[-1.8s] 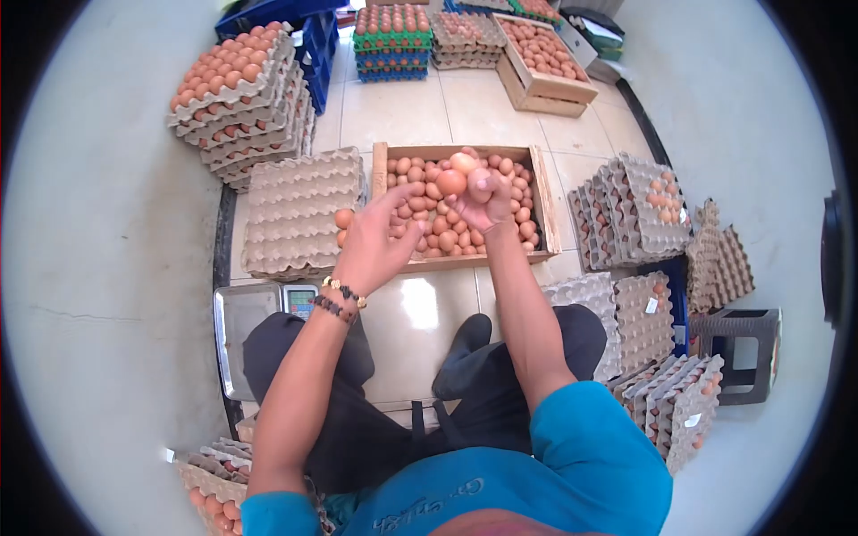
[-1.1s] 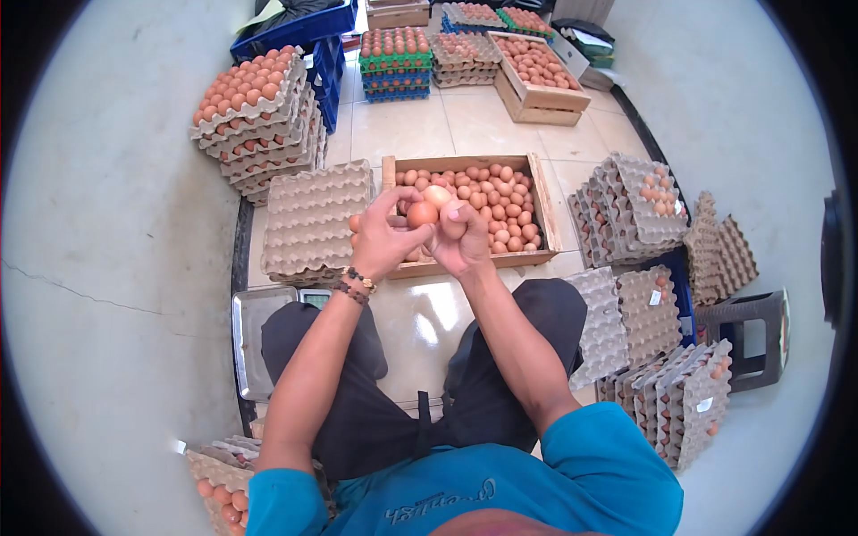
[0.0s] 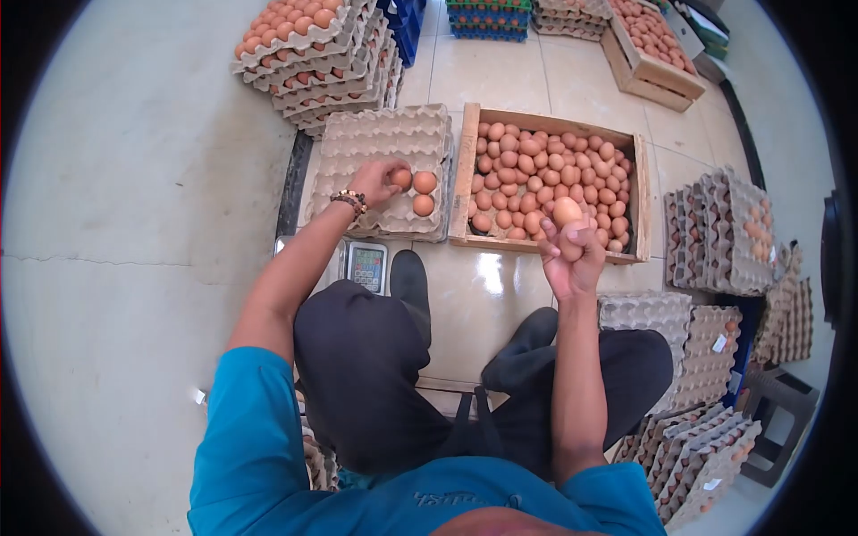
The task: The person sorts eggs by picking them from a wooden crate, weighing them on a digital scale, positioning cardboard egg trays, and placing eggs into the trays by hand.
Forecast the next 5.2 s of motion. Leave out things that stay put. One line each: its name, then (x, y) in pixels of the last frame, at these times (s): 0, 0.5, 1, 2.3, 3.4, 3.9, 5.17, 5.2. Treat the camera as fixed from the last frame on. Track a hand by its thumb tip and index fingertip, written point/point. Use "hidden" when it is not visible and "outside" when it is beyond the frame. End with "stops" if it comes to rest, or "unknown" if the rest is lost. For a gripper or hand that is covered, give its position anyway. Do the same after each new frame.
pale cream egg: (567, 212) (478, 252) (326, 285) (193, 464) (205, 423) (212, 423) stops
pinkish brown egg: (571, 244) (496, 278) (439, 298) (195, 437) (228, 432) stops
left hand: (398, 190)/(406, 167) (471, 258)/(486, 209) (338, 311)/(345, 251) (197, 453)/(184, 440) (208, 422)/(199, 414) (210, 423)/(199, 412) (316, 342)/(308, 307) (339, 342)/(333, 302)
right hand: (574, 235)/(573, 193) (493, 303)/(475, 230) (436, 297)/(408, 263) (332, 328)/(325, 292) (536, 181)/(532, 167) (559, 209)/(556, 214) (532, 145)/(520, 140) (531, 135)/(515, 128)

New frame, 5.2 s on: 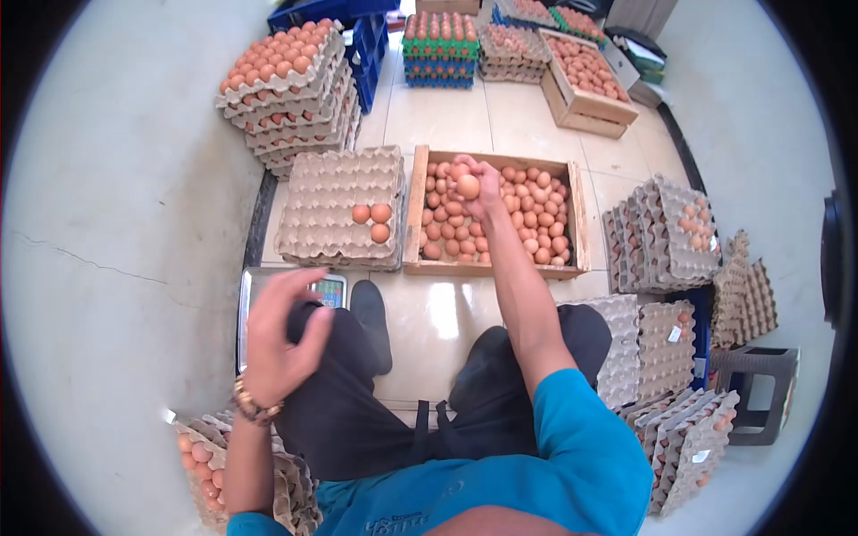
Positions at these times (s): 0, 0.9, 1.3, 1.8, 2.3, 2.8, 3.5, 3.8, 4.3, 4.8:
brown egg: (459, 172) (311, 273) (313, 289) (275, 248) (351, 229) (359, 233) stops
brown egg: (468, 186) (363, 253) (361, 267) (409, 220) (444, 193) (408, 205) (166, 341) (162, 468) (191, 481) hidden
left hand: (321, 312)/(320, 273) (274, 281)/(313, 261) (285, 287)/(311, 262) (256, 244)/(282, 226) (360, 236)/(353, 219) (366, 206)/(365, 181) (176, 347)/(155, 327) (167, 465)/(152, 459) (192, 479)/(189, 474) (265, 293)/(259, 294)
right hand: (470, 165)/(458, 160) (351, 284)/(360, 221) (362, 284)/(354, 240) (426, 192)/(393, 203) (465, 172)/(433, 172) (430, 180)/(400, 183) (422, 196)/(385, 205) (458, 178)/(430, 179) (471, 172)/(453, 169) (472, 225)/(477, 230)

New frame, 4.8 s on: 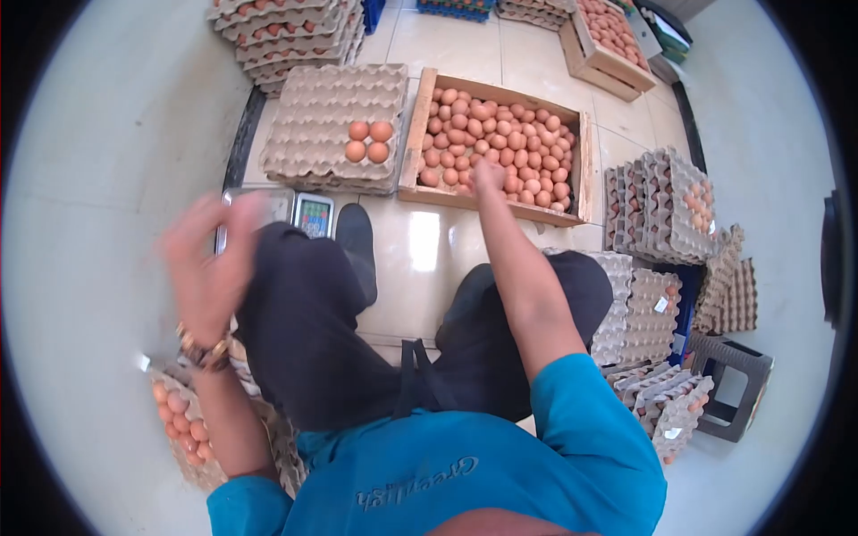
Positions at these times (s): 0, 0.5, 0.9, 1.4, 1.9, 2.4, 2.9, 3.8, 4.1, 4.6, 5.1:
brown egg: hidden hidden hidden hidden hidden (485, 89) (453, 137) (421, 135) (419, 141) (422, 143) (346, 110)
light brown egg: hidden hidden hidden hidden hidden (481, 111) (465, 183) (481, 150) (474, 150) (463, 139) (374, 80)
brown egg: hidden hidden hidden hidden hidden (506, 104) (501, 161) (512, 131) (501, 131) (502, 131) (553, 139)
left hand: (250, 211)/(243, 211) (433, 219)/(438, 181) (440, 217)/(445, 174) (446, 215)/(447, 174) (443, 215)/(444, 174) (440, 167)/(439, 135) (466, 155)/(470, 136) (409, 95)/(442, 114) (459, 155)/(451, 136) (468, 160)/(457, 124) (379, 89)/(375, 71)
right hand: (476, 156)/(481, 162) (457, 122)/(483, 103) (447, 115)/(473, 94) (447, 117)/(469, 97) (453, 113)/(469, 101) (515, 103)/(496, 83) (523, 165)/(461, 106) (525, 106)/(501, 119) (514, 108)/(493, 119) (523, 108)/(494, 106) (566, 118)/(547, 119)

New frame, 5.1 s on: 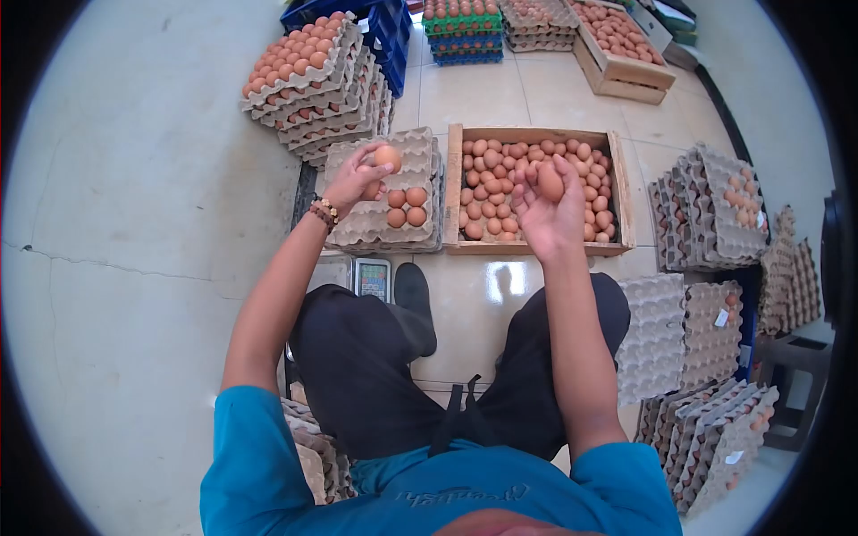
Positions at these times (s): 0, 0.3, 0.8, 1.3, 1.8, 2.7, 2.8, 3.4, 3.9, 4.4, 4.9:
brown egg: (370, 189) (383, 183) (400, 174) (413, 168) (415, 177) stops
light brown egg: (387, 158) (387, 173) (397, 180) stops
brown egg: (550, 182) (562, 178) (569, 177) (570, 180) (497, 178) (187, 392) (198, 439) hidden hidden hidden hidden
left hand: (391, 167)/(388, 149) (394, 183)/(387, 166) (394, 159)/(389, 164) (420, 170)/(414, 161) (439, 148)/(445, 130) (196, 403)/(180, 376) (202, 446)/(186, 428) (261, 445)/(247, 435) (223, 419)/(211, 407) (314, 341)/(278, 323) (326, 317)/(296, 308)
right hand: (557, 158)/(541, 163) (571, 155)/(557, 160) (578, 156)/(566, 162) (579, 156)/(567, 164) (515, 163)/(486, 158) (484, 189)/(464, 192) (486, 187)/(467, 190) (504, 187)/(498, 181) (533, 208)/(537, 212) (484, 187)/(489, 177) (472, 155)/(488, 134)

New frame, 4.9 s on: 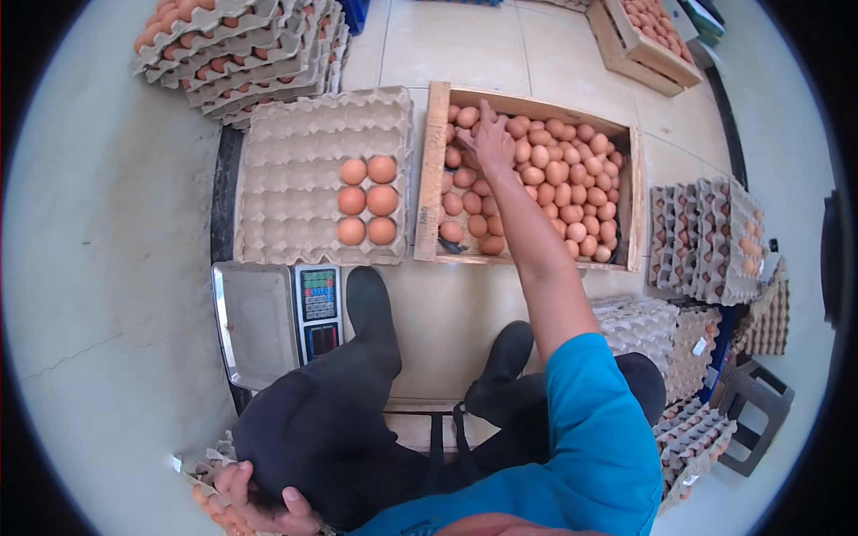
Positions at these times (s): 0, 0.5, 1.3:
handful of three eggs: hidden (464, 124) (524, 173)
right hand: (460, 130)/(486, 103) (451, 118)/(475, 109) (558, 145)/(515, 149)

